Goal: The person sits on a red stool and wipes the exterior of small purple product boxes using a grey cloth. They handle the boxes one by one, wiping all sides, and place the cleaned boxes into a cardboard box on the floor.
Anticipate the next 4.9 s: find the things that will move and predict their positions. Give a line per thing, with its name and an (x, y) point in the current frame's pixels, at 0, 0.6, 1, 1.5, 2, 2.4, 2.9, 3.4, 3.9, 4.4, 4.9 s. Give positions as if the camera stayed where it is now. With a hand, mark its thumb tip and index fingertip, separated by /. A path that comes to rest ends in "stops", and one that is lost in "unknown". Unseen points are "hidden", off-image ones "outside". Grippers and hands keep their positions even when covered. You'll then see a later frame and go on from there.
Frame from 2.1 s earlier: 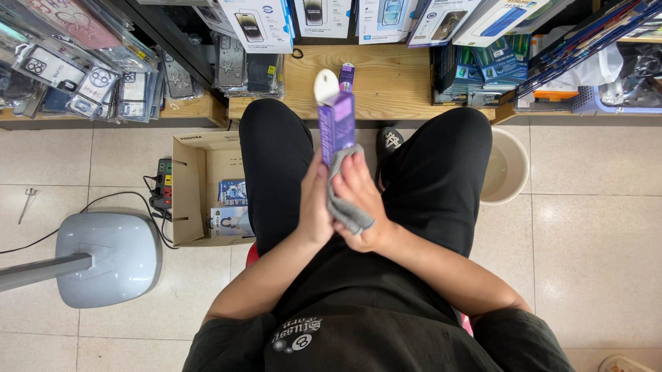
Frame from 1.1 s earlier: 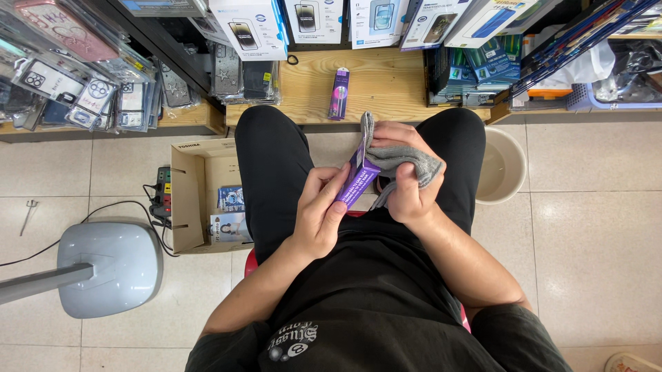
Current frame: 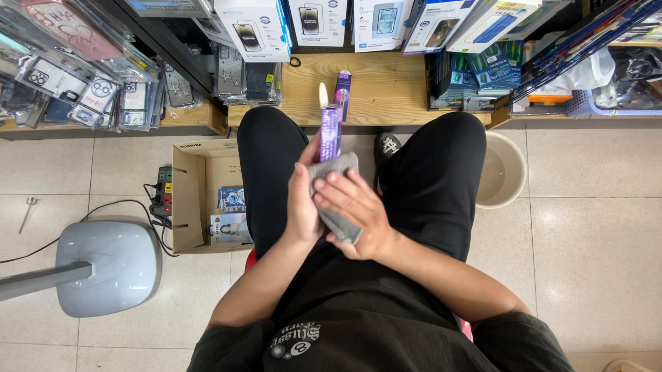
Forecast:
grey cloth: (334, 196) (360, 197) (347, 168) (357, 193) (389, 140) (398, 150) (393, 153) (353, 128) (334, 139) (340, 122) (362, 80)
purple cable box: (330, 139) (278, 137) (318, 160) (192, 130) (204, 185) (232, 177) (235, 167) (241, 180) (238, 162) stops
purple cable box: (342, 93) (342, 93) (342, 93) (342, 93) (342, 93) (342, 93) (342, 93) (342, 93) (342, 97) (331, 77) (328, 31)
left hand: (300, 164)/(326, 127) (258, 138)/(268, 120) (312, 154)/(323, 142) (178, 130)/(171, 119) (202, 187)/(195, 183) (234, 187)/(227, 181) (242, 190)/(245, 163) (257, 192)/(253, 183) (239, 206)/(229, 194) (287, 103)/(270, 85) (319, 13)/outside
right hand: (326, 241)/(315, 195) (387, 166)/(370, 178) (336, 186)/(327, 136) (381, 166)/(391, 184) (410, 114)/(402, 113) (414, 123)/(416, 130) (407, 123)/(413, 138) (356, 100)/(367, 112) (324, 115)/(340, 125) (335, 91)/(346, 100) (379, 49)/(357, 53)

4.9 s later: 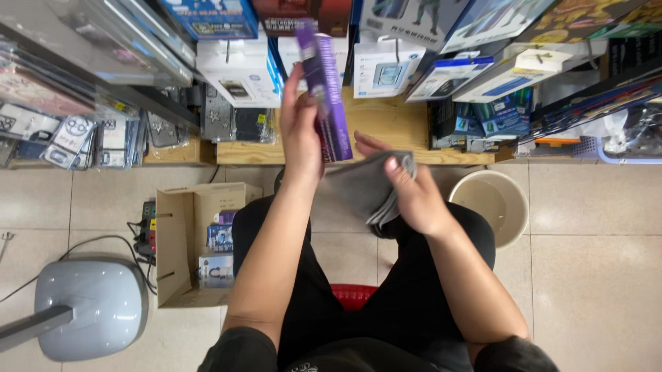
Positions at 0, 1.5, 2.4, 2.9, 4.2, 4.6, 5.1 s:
grey cloth: (366, 186) (335, 151) (402, 137) (402, 148) (421, 147) stops
purple cable box: (326, 98) (331, 108) (360, 139) (361, 141) (378, 155) (379, 155) (382, 159)
left hand: (316, 98)/(305, 69) (310, 126)/(324, 99) (358, 149)/(367, 122) (362, 147)/(376, 124) (375, 154)/(391, 124) (375, 152)/(391, 123) (377, 157)/(393, 126)
right hand: (388, 160)/(360, 147) (321, 183)/(323, 133) (435, 164)/(421, 147) (402, 180)/(384, 131) (428, 156)/(397, 128) (432, 147)/(398, 126) (435, 145)/(399, 130)

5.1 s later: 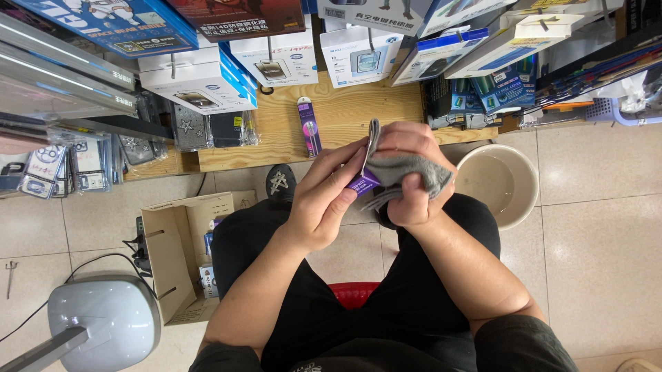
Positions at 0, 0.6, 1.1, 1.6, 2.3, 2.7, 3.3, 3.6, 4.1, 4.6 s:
grey cloth: (401, 170) (395, 172) (396, 183) (397, 141) (285, 216) (340, 135) (284, 188) (283, 209) (349, 151) (317, 183)
purple cable box: (362, 180) (354, 170) (355, 181) (339, 167) (252, 132) (338, 194) (258, 119) (233, 128) (301, 156) (280, 147)
left hand: (352, 188)/(366, 150) (345, 175)/(357, 140) (351, 177)/(364, 146) (324, 151)/(328, 117) (219, 128)/(223, 89) (329, 160)/(332, 124) (228, 123)/(222, 86) (195, 116)/(197, 88) (273, 132)/(280, 114) (249, 129)/(256, 103)
right hand: (417, 176)/(376, 151) (398, 186)/(366, 150) (403, 191)/(370, 165) (420, 159)/(377, 120) (283, 262)/(267, 219) (322, 177)/(331, 102) (276, 223)/(265, 178) (278, 246)/(264, 208) (363, 143)/(345, 116) (301, 210)/(302, 155)

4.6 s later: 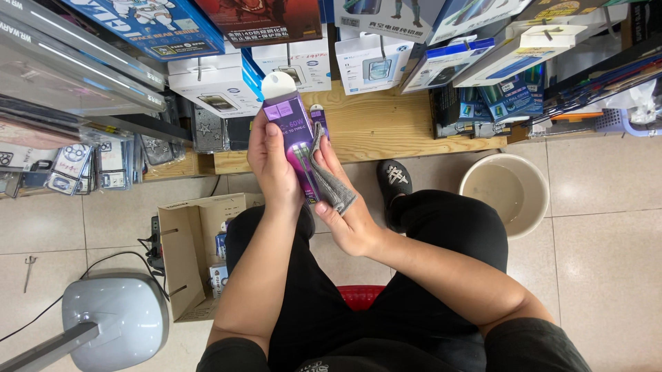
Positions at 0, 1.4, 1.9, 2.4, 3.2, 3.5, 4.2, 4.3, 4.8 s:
grey cloth: (330, 178) (337, 175) (334, 171) (302, 218) (318, 189) (311, 222) (353, 153) (342, 166) (348, 168)
purple cable box: (296, 145) (318, 161) (306, 153) (275, 134) (309, 136) (278, 132) (324, 149) (302, 141) (289, 134)
left hand: (268, 126)/(275, 103) (303, 117)/(321, 116) (299, 105)/(313, 115) (258, 95)/(273, 110) (294, 109)/(311, 109) (252, 94)/(273, 101) (311, 127)/(311, 108) (277, 119)/(283, 102) (260, 110)/(255, 91)
right hand: (315, 202)/(316, 151) (329, 191)/(322, 149) (322, 193)/(313, 151) (302, 250)/(283, 209) (311, 208)/(306, 162) (310, 242)/(292, 209) (335, 168)/(341, 121) (320, 179)/(325, 137) (353, 145)/(345, 146)

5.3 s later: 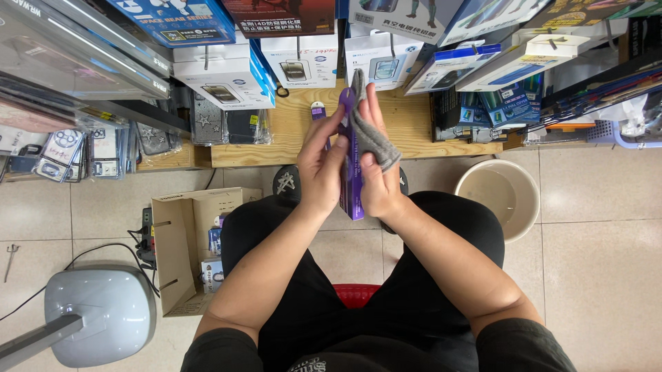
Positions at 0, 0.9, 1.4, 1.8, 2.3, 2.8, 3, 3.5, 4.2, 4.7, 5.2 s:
grey cloth: (371, 131) (352, 175) (340, 170) (324, 205) (358, 145) (323, 199) (328, 201) (348, 173) (309, 200) (351, 145) (315, 201)
purple cable box: (351, 160) (303, 129) (312, 145) (270, 127) (333, 161) (272, 132) (263, 129) (316, 156) (309, 133) (341, 190) (311, 133)
left hand: (343, 136)/(340, 106) (289, 106)/(272, 76) (307, 111)/(299, 95) (243, 94)/(243, 87) (337, 126)/(328, 110) (247, 97)/(250, 94) (234, 90)/(237, 89) (297, 118)/(298, 107) (281, 107)/(299, 90) (338, 136)/(355, 137) (281, 113)/(296, 98)
right hand: (365, 152)/(362, 98) (371, 164)/(345, 148) (333, 183)/(321, 145) (322, 218)/(305, 187) (358, 164)/(344, 113) (316, 215)/(305, 176) (325, 209)/(306, 176) (346, 178)/(330, 143) (295, 243)/(288, 193) (341, 173)/(343, 118) (302, 233)/(298, 185)

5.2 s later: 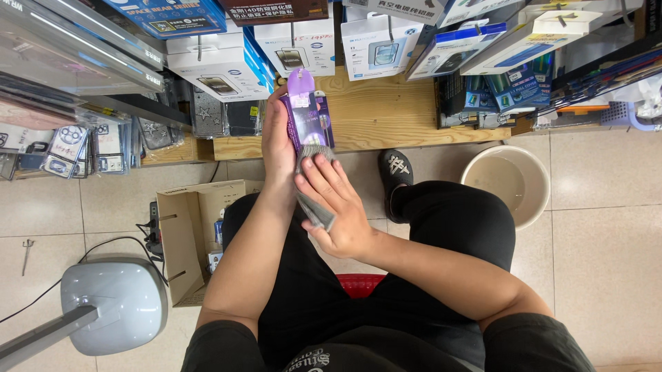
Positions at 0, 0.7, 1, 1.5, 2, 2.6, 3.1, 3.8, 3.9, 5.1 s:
grey cloth: (313, 193) (376, 106) (316, 190) (344, 141) (370, 145) (328, 152) (377, 120) (339, 169) (340, 164) (403, 124)
purple cable box: (308, 124) (347, 174) (291, 121) (335, 182) (318, 155) (325, 167) (330, 159) (306, 120) (315, 118) (333, 134)
left hand: (275, 104)/(292, 88) (345, 137)/(361, 122) (260, 104)/(278, 84) (324, 125)/(339, 108) (298, 110)/(316, 95) (309, 122)/(329, 108) (326, 118)/(343, 107) (273, 99)/(285, 79) (293, 112)/(305, 87) (384, 138)/(367, 99)
right hand: (300, 226)/(295, 177) (381, 99)/(360, 80) (306, 230)/(298, 178) (329, 159)/(336, 108) (367, 150)/(343, 106) (316, 175)/(321, 125) (387, 86)/(372, 93) (324, 191)/(324, 140) (324, 187)/(324, 133) (440, 104)/(408, 88)

